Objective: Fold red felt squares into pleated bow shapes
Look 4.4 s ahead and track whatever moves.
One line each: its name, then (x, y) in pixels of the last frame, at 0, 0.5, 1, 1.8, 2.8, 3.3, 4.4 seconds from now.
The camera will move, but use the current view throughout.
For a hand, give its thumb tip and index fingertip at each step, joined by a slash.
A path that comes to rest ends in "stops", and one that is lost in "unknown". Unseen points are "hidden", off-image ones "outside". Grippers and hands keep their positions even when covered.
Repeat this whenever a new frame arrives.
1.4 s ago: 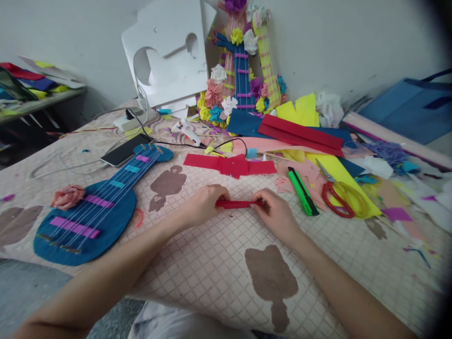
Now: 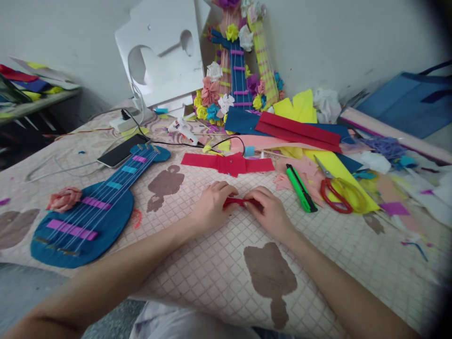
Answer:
folded red felt piece: (238, 201) (239, 201) (237, 189) (228, 175) (232, 180) (232, 182) (212, 161)
small white thread spool: hidden hidden hidden hidden (257, 180) (244, 197) (235, 209)
left hand: (235, 204)/(237, 197) (234, 202)/(236, 204) (232, 193)/(230, 194) (229, 181)/(223, 186) (232, 185)/(228, 187) (231, 186)/(230, 187) (212, 165)/(215, 165)
right hand: (248, 202)/(244, 203) (245, 202)/(242, 204) (266, 185)/(260, 187) (262, 171)/(260, 170) (267, 178)/(263, 183) (253, 189)/(250, 194) (237, 195)/(234, 194)

